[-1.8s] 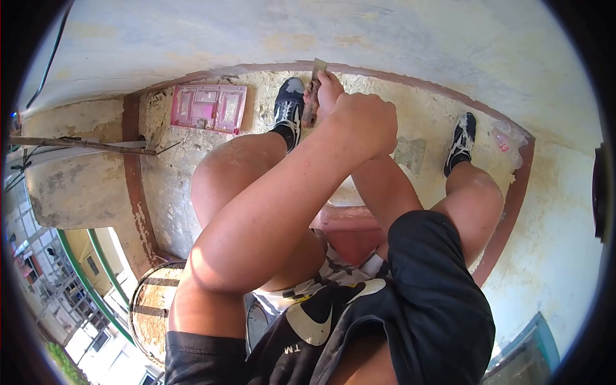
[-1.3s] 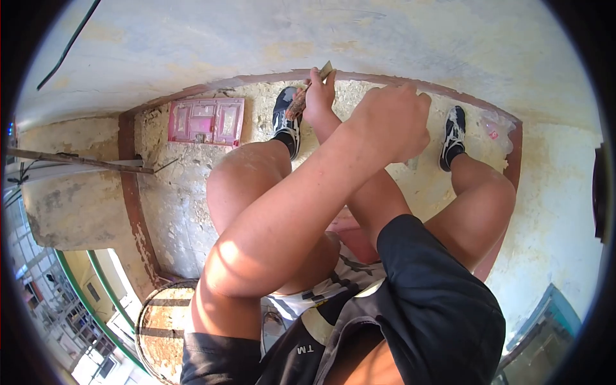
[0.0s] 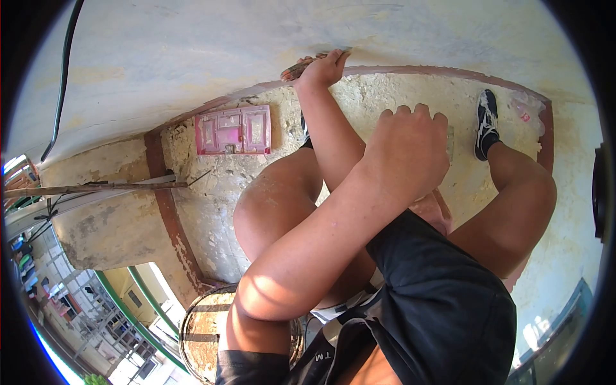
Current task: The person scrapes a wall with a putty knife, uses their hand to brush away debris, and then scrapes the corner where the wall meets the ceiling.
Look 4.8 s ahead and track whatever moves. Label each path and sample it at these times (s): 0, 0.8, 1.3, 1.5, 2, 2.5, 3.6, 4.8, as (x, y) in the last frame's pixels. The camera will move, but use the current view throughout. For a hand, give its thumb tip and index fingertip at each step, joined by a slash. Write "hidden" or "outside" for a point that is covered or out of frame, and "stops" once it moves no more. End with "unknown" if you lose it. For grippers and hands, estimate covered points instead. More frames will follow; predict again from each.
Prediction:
putty knife with brown handle: (312, 62) (313, 66) (312, 63) (314, 60) (319, 60) (330, 61) (317, 63) (320, 61)
left hand: (439, 152)/(426, 134) (435, 161)/(424, 138) (436, 165)/(426, 141) (433, 166)/(424, 142) (431, 167)/(421, 143) (430, 167)/(419, 145) (434, 169)/(424, 144) (430, 164)/(420, 143)
right hand: (340, 52)/(341, 47) (339, 51)/(349, 48) (337, 50)/(346, 47) (342, 50)/(353, 49) (345, 49)/(351, 46) (353, 52)/(360, 48) (342, 51)/(345, 46) (345, 49)/(349, 44)

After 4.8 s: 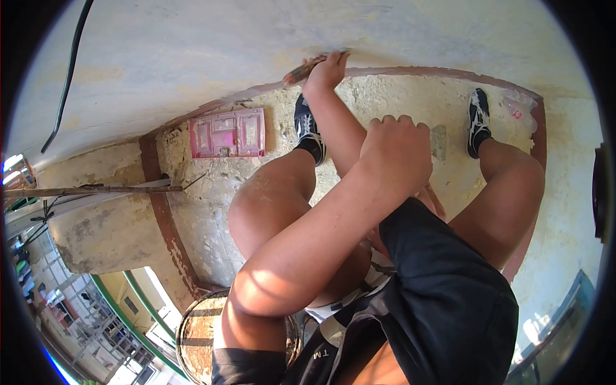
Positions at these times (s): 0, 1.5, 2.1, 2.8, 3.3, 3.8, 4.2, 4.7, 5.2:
putty knife with brown handle: (313, 64) (320, 64) (320, 69) (331, 59) (335, 57) (337, 64) (335, 55) (341, 64) (376, 88)
left hand: (422, 159)/(411, 139) (421, 159)/(410, 138) (415, 158)/(409, 144) (419, 163)/(410, 141) (420, 165)/(411, 142) (420, 160)/(410, 131) (415, 154)/(403, 127) (422, 156)/(410, 129) (414, 147)/(404, 130)
right hand: (337, 51)/(341, 46) (343, 51)/(343, 47) (343, 54)/(341, 49) (355, 51)/(357, 47) (361, 52)/(361, 48) (357, 54)/(349, 53) (356, 50)/(348, 45) (361, 56)/(349, 55) (360, 113)/(351, 120)

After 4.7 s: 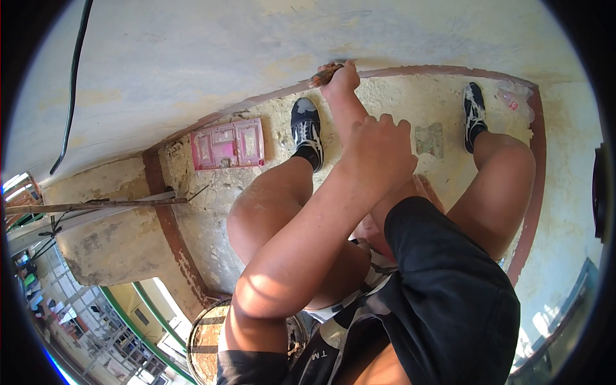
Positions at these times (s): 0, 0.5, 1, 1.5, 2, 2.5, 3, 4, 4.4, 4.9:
putty knife with brown handle: (331, 70) (365, 92) (410, 126) (469, 111) (428, 75) (332, 44) (327, 37) (329, 34) (322, 30) (322, 24)
left hand: (411, 156)/(397, 131) (402, 149)/(392, 132) (382, 158)/(363, 151) (406, 151)/(387, 133) (410, 166)/(391, 153) (414, 101)/(399, 74) (413, 85)/(389, 71) (441, 83)/(425, 59) (450, 77)/(438, 45) (458, 78)/(454, 43)
right hand: (350, 61)/(338, 60) (353, 117)/(345, 125) (401, 123)/(396, 114) (468, 107)/(456, 92) (427, 97)/(426, 60) (325, 43)/(327, 52) (322, 23)/(324, 45) (321, 24)/(323, 39) (313, 18)/(314, 33) (311, 10)/(315, 28)

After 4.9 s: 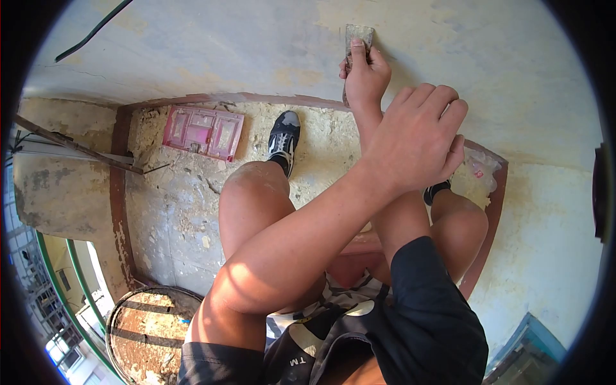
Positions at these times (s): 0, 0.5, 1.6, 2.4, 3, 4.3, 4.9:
putty knife with brown handle: (355, 54) (377, 33) (413, 172) (412, 169) (403, 117) (415, 120) (405, 130)
left hand: (454, 136)/(462, 110) (456, 132)/(469, 108) (403, 180)/(369, 164) (417, 156)/(398, 141) (417, 144)/(404, 118) (402, 150)/(399, 128) (401, 147)/(399, 125)
right hand: (353, 39)/(348, 54) (374, 19)/(367, 38) (406, 182)/(405, 164) (416, 171)/(417, 149) (418, 112)/(418, 105) (427, 117)/(425, 117) (421, 122)/(416, 124)

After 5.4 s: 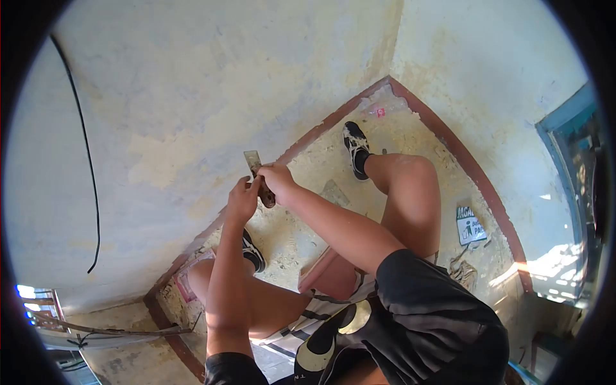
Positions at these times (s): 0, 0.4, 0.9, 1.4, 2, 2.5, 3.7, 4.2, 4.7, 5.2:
putty knife with brown handle: (260, 179) (267, 191) (257, 178) (305, 132) (274, 96) (266, 97) (284, 83) (288, 74) (294, 70) (296, 68)
left hand: (257, 178)/(249, 178) (269, 185)/(274, 182) (253, 165)/(258, 168) (271, 138)/(264, 133) (294, 186)/(283, 173) (292, 191)/(280, 175) (299, 188)/(286, 173) (301, 189)/(290, 173) (300, 192)/(288, 178) (305, 192)/(291, 178)
right hand: (257, 171)/(256, 174) (270, 177)/(272, 173) (258, 161)/(258, 163) (295, 107)/(297, 98) (277, 72)/(276, 70) (276, 72)/(281, 67) (297, 63)/(300, 59) (298, 50)/(295, 50) (303, 50)/(301, 48) (308, 48)/(304, 48)

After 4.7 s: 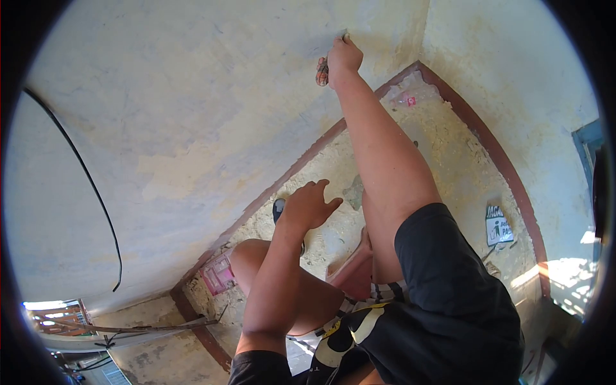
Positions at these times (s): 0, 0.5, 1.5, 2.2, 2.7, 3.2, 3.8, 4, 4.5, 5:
putty knife with brown handle: (327, 62) (329, 59) (320, 69) (328, 59) (324, 67) (310, 79) stops
right hand: (336, 39)/(334, 36) (342, 36)/(338, 36) (330, 37)/(328, 35) (337, 30)/(334, 32) (335, 51)/(328, 55) (326, 57)/(318, 58) (321, 59)/(317, 59) (325, 57)/(324, 55) stops

